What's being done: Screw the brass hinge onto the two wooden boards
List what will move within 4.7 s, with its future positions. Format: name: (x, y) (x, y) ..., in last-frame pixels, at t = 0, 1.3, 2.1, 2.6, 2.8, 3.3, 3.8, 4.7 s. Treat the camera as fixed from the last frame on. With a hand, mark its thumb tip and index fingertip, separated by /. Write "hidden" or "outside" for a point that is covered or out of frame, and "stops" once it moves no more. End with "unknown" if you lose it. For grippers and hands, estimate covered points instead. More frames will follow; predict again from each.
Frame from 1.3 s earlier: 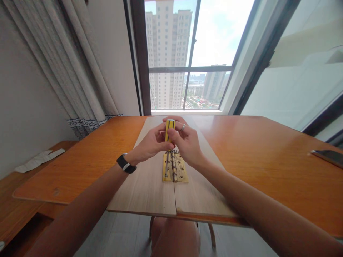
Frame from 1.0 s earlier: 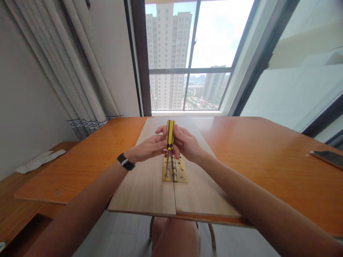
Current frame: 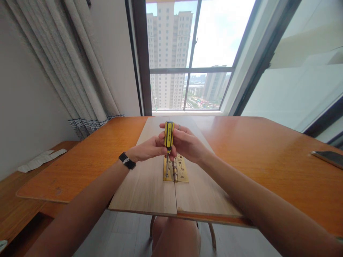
left hand: (170, 153)/(174, 156) (166, 146)/(175, 151) (168, 147)/(174, 149) (165, 145)/(174, 155) (167, 148)/(171, 155) (164, 145)/(173, 155) (166, 153)/(170, 158) (171, 158)/(171, 160)
right hand: (173, 130)/(159, 127) (171, 131)/(159, 121) (169, 131)/(159, 127) (171, 130)/(158, 132) (172, 129)/(159, 131) (168, 131)/(159, 130) (165, 137)/(158, 132) (168, 133)/(159, 128)

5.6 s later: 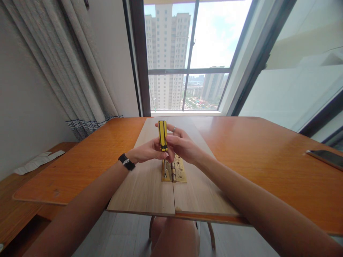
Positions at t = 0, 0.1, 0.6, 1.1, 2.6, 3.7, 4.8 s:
right hand: (165, 137)/(157, 126) (166, 136)/(157, 128) (168, 135)/(158, 134) (170, 131)/(157, 133) (167, 132)/(158, 129) (167, 134)/(158, 133) (166, 135)/(159, 130)

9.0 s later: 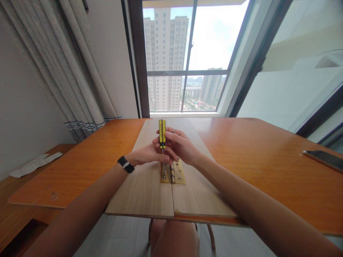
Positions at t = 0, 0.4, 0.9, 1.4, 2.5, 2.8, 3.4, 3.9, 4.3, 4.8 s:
yellow and black screwdriver: (162, 142) (162, 142) (163, 142) (163, 142) (163, 142) (163, 142) (168, 138) (165, 140) (164, 142) (163, 142)
left hand: (173, 162)/(176, 163) (173, 162)/(176, 162) (173, 161)/(176, 162) (172, 161)/(175, 160) (173, 161)/(176, 161) (173, 159)/(176, 161) (167, 146)/(177, 156) (167, 151)/(171, 159) (168, 152)/(171, 156) (167, 155)/(172, 155)
right hand: (164, 133)/(158, 133) (164, 132)/(158, 133) (164, 132)/(157, 133) (164, 132)/(158, 133) (164, 132)/(158, 133) (165, 132)/(158, 132) (170, 126)/(162, 126) (168, 130)/(160, 130) (166, 133)/(159, 133) (164, 135)/(160, 135)

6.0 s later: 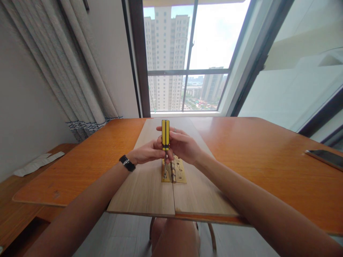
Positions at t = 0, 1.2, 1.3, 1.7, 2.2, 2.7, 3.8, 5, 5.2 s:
left hand: (165, 155)/(169, 160) (168, 160)/(168, 164) (168, 162)/(168, 163) (168, 161)/(168, 164) (170, 162)/(169, 163) (169, 164)/(170, 165) (171, 166)/(172, 166) (172, 167)/(175, 168) (171, 168)/(174, 168)
right hand: (169, 133)/(157, 131) (166, 138)/(158, 128) (167, 136)/(158, 127) (165, 140)/(158, 132) (169, 133)/(157, 130) (166, 135)/(157, 126) (166, 136)/(159, 126) (165, 136)/(159, 131) (164, 137)/(158, 122)

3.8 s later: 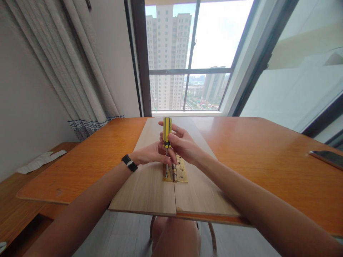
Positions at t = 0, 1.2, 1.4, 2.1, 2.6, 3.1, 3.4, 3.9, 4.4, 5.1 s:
yellow and black screwdriver: (167, 141) (168, 140) (168, 140) (169, 140) (168, 140) (168, 140) (172, 136) (176, 133) (178, 132) (179, 132)
left hand: (172, 165)/(173, 165) (173, 166)/(176, 168) (173, 167)/(175, 167) (175, 167)/(176, 167) (175, 168)/(177, 169) (171, 191)/(185, 176) (174, 189)/(186, 176) (176, 181)/(184, 174) (176, 181)/(184, 172) (173, 182)/(179, 172)
right hand: (168, 136)/(160, 125) (167, 135)/(160, 130) (166, 137)/(160, 121) (165, 136)/(161, 128) (170, 131)/(160, 127) (170, 129)/(158, 132) (172, 126)/(162, 130) (176, 122)/(167, 126) (179, 121)/(170, 123) (180, 120)/(171, 122)

